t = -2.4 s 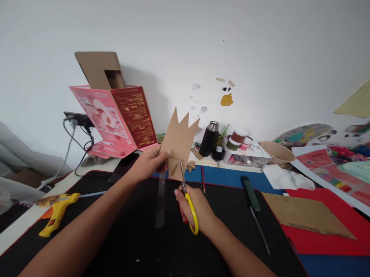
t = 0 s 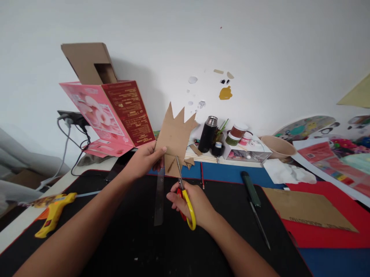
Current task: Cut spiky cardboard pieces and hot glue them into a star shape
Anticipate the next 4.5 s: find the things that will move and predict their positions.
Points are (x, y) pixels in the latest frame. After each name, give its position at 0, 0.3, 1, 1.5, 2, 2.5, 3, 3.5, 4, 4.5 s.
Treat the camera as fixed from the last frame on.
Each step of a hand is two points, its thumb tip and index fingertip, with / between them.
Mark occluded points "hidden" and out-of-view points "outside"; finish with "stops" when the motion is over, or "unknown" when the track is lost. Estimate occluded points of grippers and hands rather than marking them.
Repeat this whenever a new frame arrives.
right hand: (164, 194)/(171, 195) (161, 203)/(170, 191) (162, 203)/(170, 189) (161, 216)/(168, 187) (164, 197)/(168, 188) (167, 195)/(170, 190) (170, 190)/(174, 196) stops

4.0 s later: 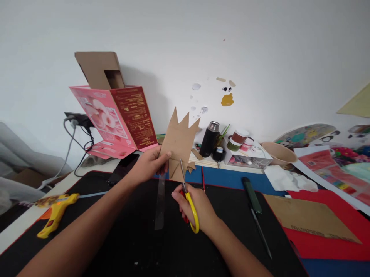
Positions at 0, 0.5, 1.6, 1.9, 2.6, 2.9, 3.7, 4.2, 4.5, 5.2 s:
right hand: (171, 192)/(175, 197) (172, 193)/(176, 198) (175, 191)/(176, 196) (175, 191)/(176, 196) (169, 198)/(175, 197) (164, 210)/(173, 195) (167, 202)/(174, 196) (168, 199)/(174, 198) (171, 194)/(176, 201) (172, 190)/(177, 199)

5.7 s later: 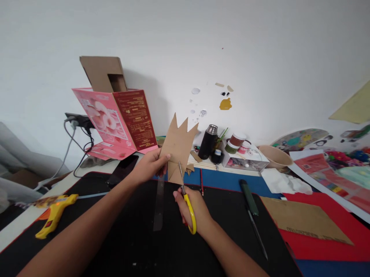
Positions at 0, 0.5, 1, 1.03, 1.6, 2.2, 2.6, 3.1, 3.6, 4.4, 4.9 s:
right hand: (173, 192)/(175, 199) (169, 195)/(173, 199) (169, 195)/(171, 195) (169, 196)/(171, 195) (167, 208)/(169, 186) (170, 194)/(173, 197) (172, 192)/(176, 200) stops

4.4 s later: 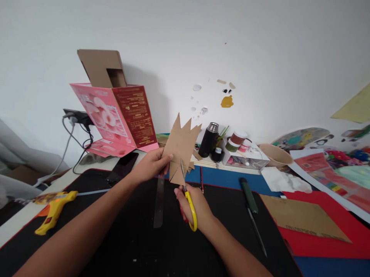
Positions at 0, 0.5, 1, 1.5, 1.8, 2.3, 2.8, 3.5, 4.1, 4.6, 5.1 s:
spiky cardboard piece: (180, 148) (181, 147) (181, 147) (181, 147) (181, 147) (181, 146) (180, 146) (180, 146) (156, 131) (187, 162) (201, 160)
scissors with red and yellow handles: (186, 192) (185, 193) (185, 192) (185, 192) (185, 192) (185, 192) (185, 193) (185, 192) (191, 188) (202, 179) (213, 175)
left hand: (175, 156)/(167, 165) (176, 155)/(168, 165) (176, 155)/(168, 165) (177, 156)/(168, 164) (176, 156)/(168, 165) (176, 156)/(168, 164) (176, 157)/(168, 163) (177, 156)/(168, 164) (154, 136)/(148, 148) (183, 167)/(172, 174) (176, 160)/(181, 167)
right hand: (173, 190)/(177, 197) (174, 189)/(177, 197) (173, 188)/(177, 196) (172, 189)/(176, 196) (174, 189)/(176, 196) (174, 188)/(177, 197) (174, 189)/(176, 196) (173, 190)/(174, 196) (179, 181)/(179, 187) (194, 169)/(192, 182) (207, 163)/(204, 178)

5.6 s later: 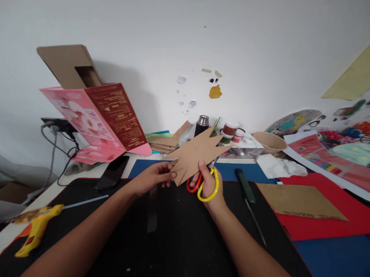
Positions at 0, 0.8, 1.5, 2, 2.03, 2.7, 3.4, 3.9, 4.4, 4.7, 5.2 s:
spiky cardboard piece: (195, 154) (194, 155) (191, 153) (191, 153) (191, 153) (207, 152) (192, 157) (187, 159) (182, 149) (183, 151) (173, 144)
scissors with red and yellow handles: (207, 171) (206, 172) (198, 176) (196, 176) (196, 177) (207, 173) (199, 175) (195, 177) (195, 174) stops
left hand: (180, 175)/(172, 176) (182, 181)/(178, 181) (185, 176)/(182, 178) (182, 175)/(182, 176) (183, 175)/(182, 176) (183, 177)/(178, 181) (175, 164)/(176, 163) (175, 166)/(168, 172) (171, 160)/(167, 167) (173, 162)/(170, 169) (164, 153)/(161, 160)
right hand: (198, 158)/(198, 173) (198, 161)/(198, 175) (188, 165)/(188, 180) (186, 167)/(187, 181) (185, 167)/(187, 181) (201, 161)/(198, 178) (189, 167)/(190, 187) (184, 169)/(183, 187) (188, 166)/(188, 197) (190, 166)/(189, 197) (186, 168)/(178, 183)

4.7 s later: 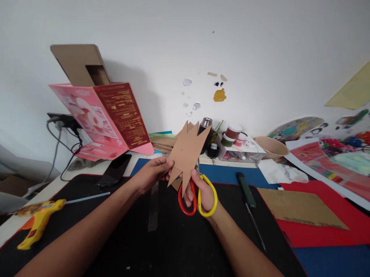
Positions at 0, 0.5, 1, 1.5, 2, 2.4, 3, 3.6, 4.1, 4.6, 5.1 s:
spiky cardboard piece: (186, 152) (177, 144) (151, 127) (144, 119) (148, 117) (159, 119) (151, 111) (143, 106) (149, 113) (158, 124) (162, 129)
scissors with red and yellow handles: (198, 175) (196, 175) (173, 196) (174, 195) (183, 203) (180, 188) (185, 191) (165, 204) (155, 224) stops
left hand: (176, 163)/(173, 170) (168, 154)/(164, 160) (152, 140)/(151, 146) (144, 135)/(145, 142) (148, 136)/(147, 144) (157, 133)/(156, 143) (148, 126)/(148, 135) (142, 121)/(143, 131) (144, 125)/(147, 137) (153, 132)/(153, 143) (158, 137)/(158, 147)
right hand: (193, 168)/(191, 198) (189, 169)/(180, 184) (158, 202)/(160, 201) (158, 198)/(164, 200) (170, 201)/(172, 206) (170, 184)/(170, 193) (175, 185)/(173, 193) (153, 212)/(164, 207) (169, 197)/(171, 187) (172, 183)/(175, 176) (176, 168)/(175, 169)

